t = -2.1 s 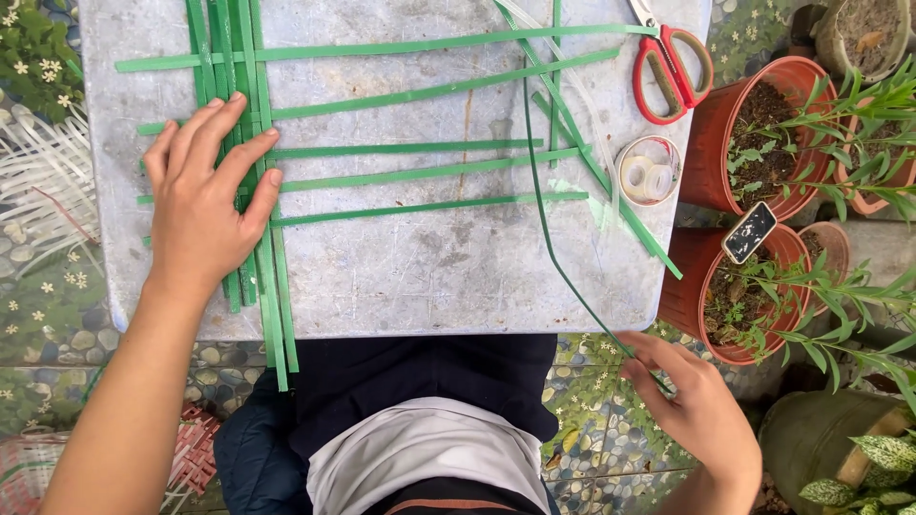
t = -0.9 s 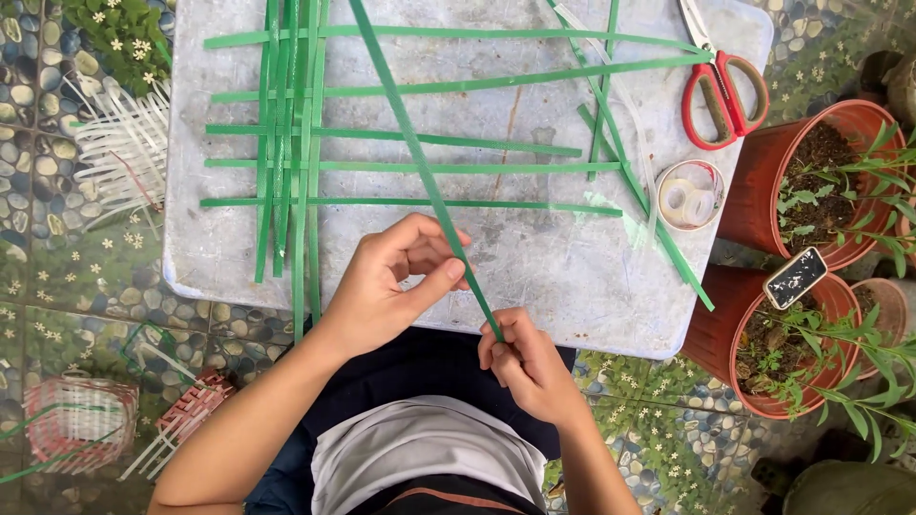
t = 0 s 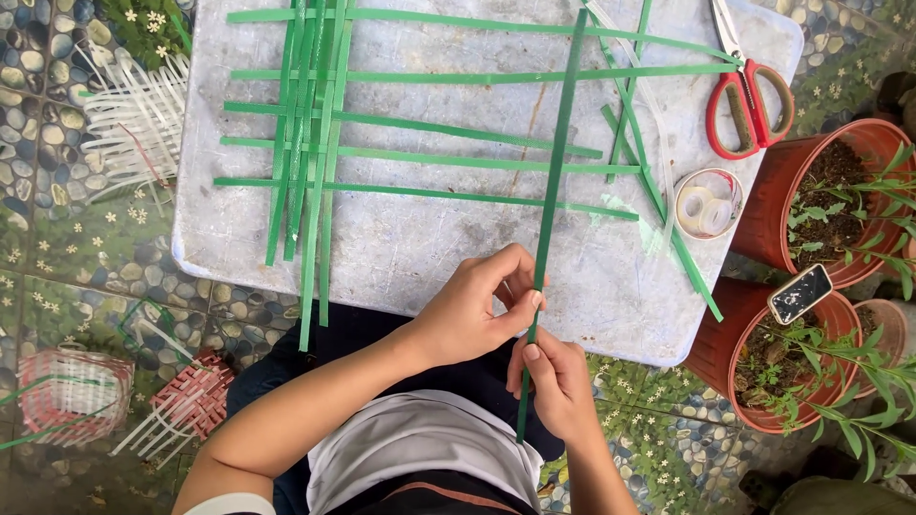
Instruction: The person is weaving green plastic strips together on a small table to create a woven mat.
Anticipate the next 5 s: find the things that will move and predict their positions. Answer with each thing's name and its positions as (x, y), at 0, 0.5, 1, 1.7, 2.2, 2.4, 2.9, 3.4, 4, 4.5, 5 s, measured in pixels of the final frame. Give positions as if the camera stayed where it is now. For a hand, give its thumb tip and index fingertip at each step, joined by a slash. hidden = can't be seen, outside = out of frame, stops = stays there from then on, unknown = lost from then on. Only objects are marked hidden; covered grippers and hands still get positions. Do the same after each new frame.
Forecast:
dark green plastic strip: (548, 222) (517, 228) (493, 290) (504, 305) (514, 298) (531, 282) (495, 251) (553, 202) (538, 204) (566, 203) (465, 178)
left hand: (539, 297)/(526, 293) (519, 306)/(525, 285) (377, 211)/(349, 145) (377, 206)/(339, 125) (375, 202)/(356, 125) (373, 202)/(348, 119) stops
right hand: (528, 344)/(511, 381) (530, 348)/(520, 381) (525, 369)/(509, 369) (524, 362)/(512, 365) (533, 353)/(532, 337) (543, 339)/(543, 324) (497, 299)/(487, 289) (565, 269)/(569, 250) (561, 273)/(559, 253) (591, 271)/(591, 248) (476, 246)/(469, 223)

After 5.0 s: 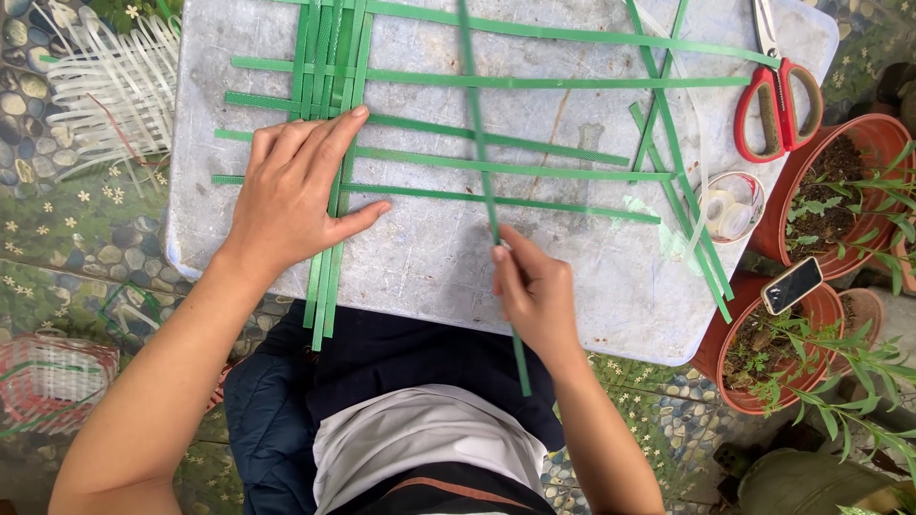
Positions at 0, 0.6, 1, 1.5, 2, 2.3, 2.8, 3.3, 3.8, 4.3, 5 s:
dark green plastic strip: (487, 179) (426, 158) (382, 132) (378, 123) (366, 113) (359, 121) (358, 126) (359, 121) (359, 122) (360, 127) (360, 114)
left hand: (393, 202)/(362, 114) (400, 213)/(358, 113) (390, 202)/(356, 111) (380, 198)/(354, 109) (356, 196)/(355, 105) (358, 197)/(355, 105) (348, 182)/(353, 105) (353, 181)/(356, 101) (338, 174)/(341, 90) (342, 172)/(349, 94) (353, 174)/(352, 94)
right hand: (497, 253)/(488, 226) (434, 305)/(435, 273) (362, 282)/(385, 207) (412, 168)/(403, 129) (397, 143)/(373, 102) (392, 151)/(370, 99) (389, 153)/(363, 104) (390, 157)/(363, 105) (390, 158)/(358, 102) (364, 161)/(361, 96) (364, 166)/(363, 89)

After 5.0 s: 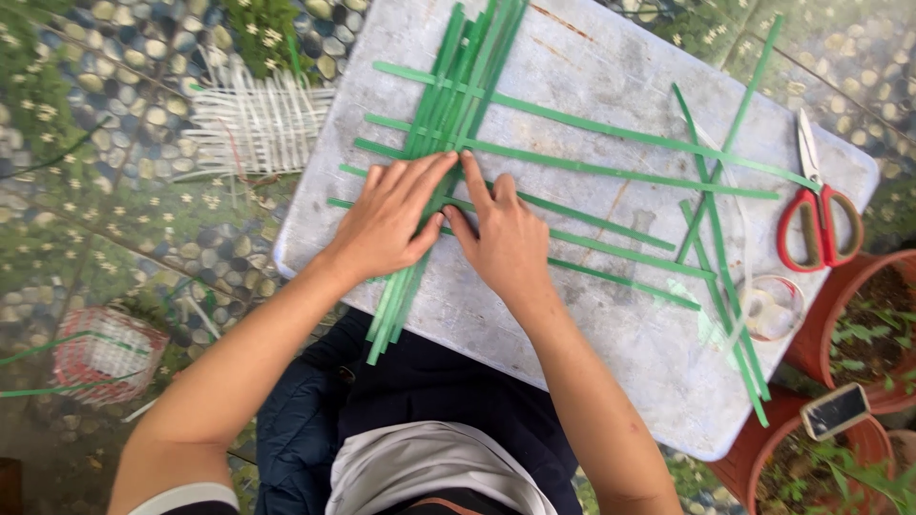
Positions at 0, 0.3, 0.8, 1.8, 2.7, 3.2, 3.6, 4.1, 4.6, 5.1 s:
left hand: (438, 216)/(456, 155) (445, 225)/(464, 167) (447, 219)/(457, 189) (479, 231)/(471, 185) (479, 230)/(472, 183) (480, 234)/(476, 165) (528, 317)/(540, 232) (522, 374)/(548, 293) stops
right hand: (447, 212)/(463, 153) (459, 212)/(473, 171) (463, 263)/(460, 232) (694, 388)/(665, 367) (703, 381)/(672, 363) (678, 358)/(653, 343) (644, 345)/(621, 336) (638, 344)/(612, 335) (634, 344)/(611, 335) (821, 352)/(817, 342)

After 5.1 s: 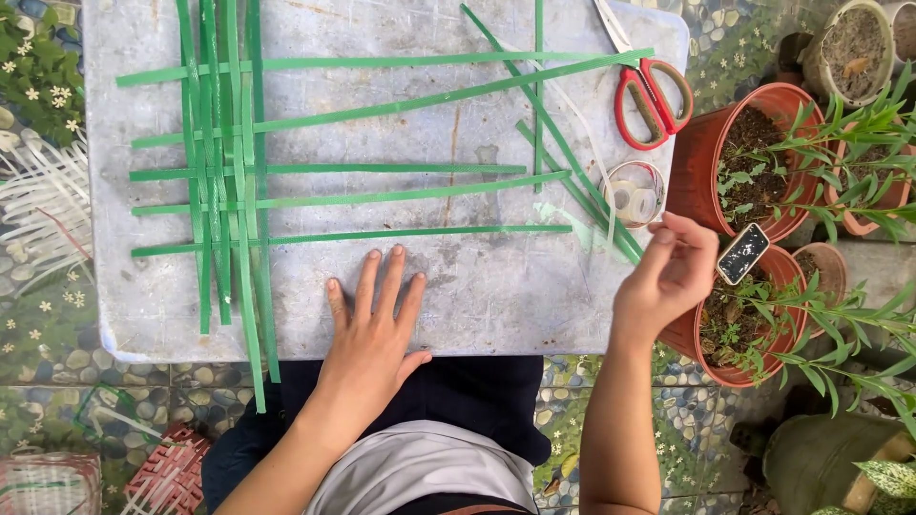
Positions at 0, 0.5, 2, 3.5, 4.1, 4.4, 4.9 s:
green plastic strip: (558, 140) (558, 140) (574, 167) (573, 165) (610, 188) (714, 246) (566, 280)
translucent white plastic strip: (584, 126) (578, 131) (569, 103) stops
right hand: (672, 229)/(666, 220) (606, 226)/(612, 227) (585, 197)/(594, 184) (585, 195)/(592, 193) (640, 220)/(643, 224) (747, 266)/(736, 276) (588, 260)/(552, 268)

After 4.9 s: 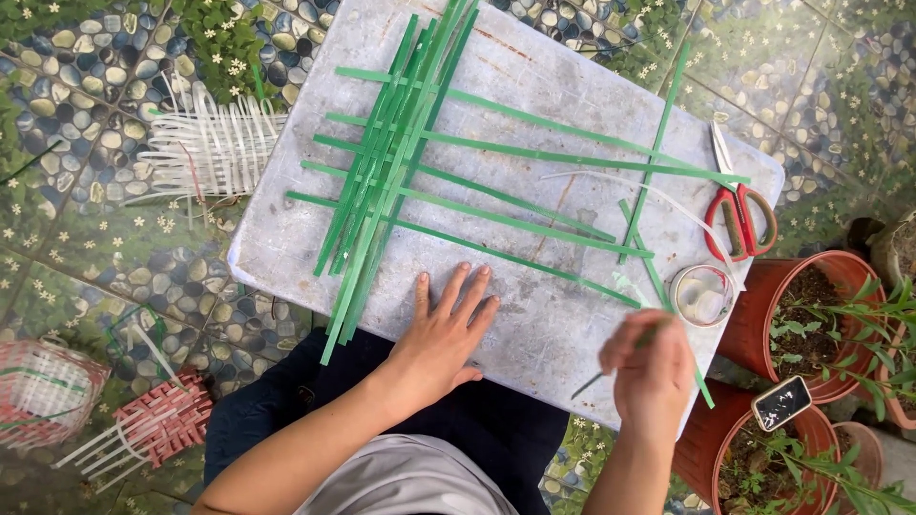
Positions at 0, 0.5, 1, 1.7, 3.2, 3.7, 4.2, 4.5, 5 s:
green plastic strip: (647, 335) (612, 243) (549, 175) (579, 178) (595, 210) (500, 180) (445, 164) (442, 162) (442, 170)
left hand: (481, 377)/(494, 298) (408, 192)/(409, 166) (430, 199)/(431, 173) (501, 300)/(493, 300) (263, 213)/(318, 255) (427, 190)/(427, 151) (420, 189)/(431, 172) (421, 189)/(434, 173) (428, 195)/(437, 178)
right hand: (666, 328)/(629, 326) (582, 301)/(579, 287) (515, 255)/(515, 248) (509, 312)/(511, 305) (549, 299)/(550, 296) (488, 245)/(485, 244) (436, 216)/(443, 190) (427, 218)/(437, 190) (424, 220)/(439, 191)

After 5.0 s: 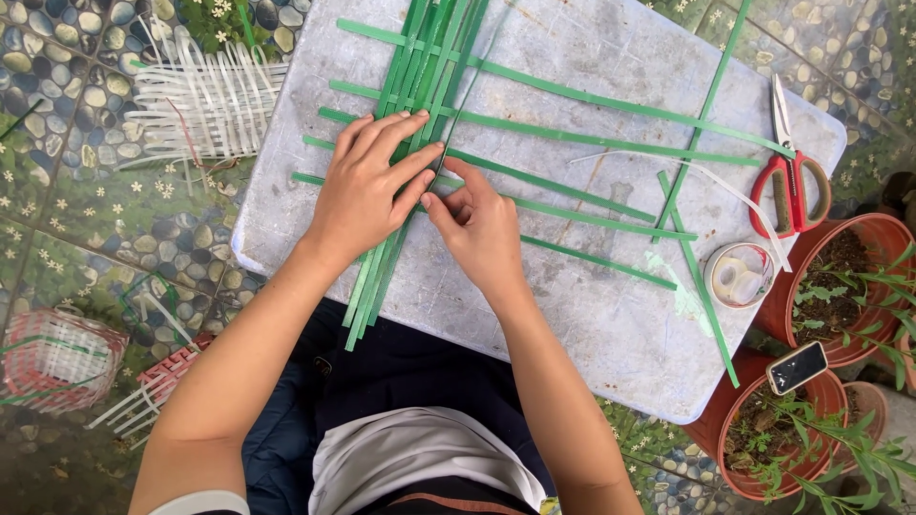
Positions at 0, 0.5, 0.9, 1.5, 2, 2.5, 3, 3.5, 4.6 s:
green plastic strip: (448, 140) (464, 136) (571, 187) (587, 326) (506, 403) (528, 374) (520, 360) (522, 347) (501, 353)
left hand: (433, 172)/(442, 151) (450, 189)/(450, 144) (409, 161)/(431, 126) (421, 178)/(426, 127) (400, 163)/(425, 132) (421, 175)/(438, 151) (416, 183)/(437, 184) (413, 181)/(439, 181) (472, 173)/(460, 152)
right hand: (429, 199)/(445, 165) (448, 192)/(454, 182) (564, 236)/(561, 222) (591, 379)/(547, 377) (512, 421)/(502, 376) (530, 393)/(528, 357) (520, 376)/(523, 335) (526, 358)/(524, 310) (506, 370)/(503, 315)

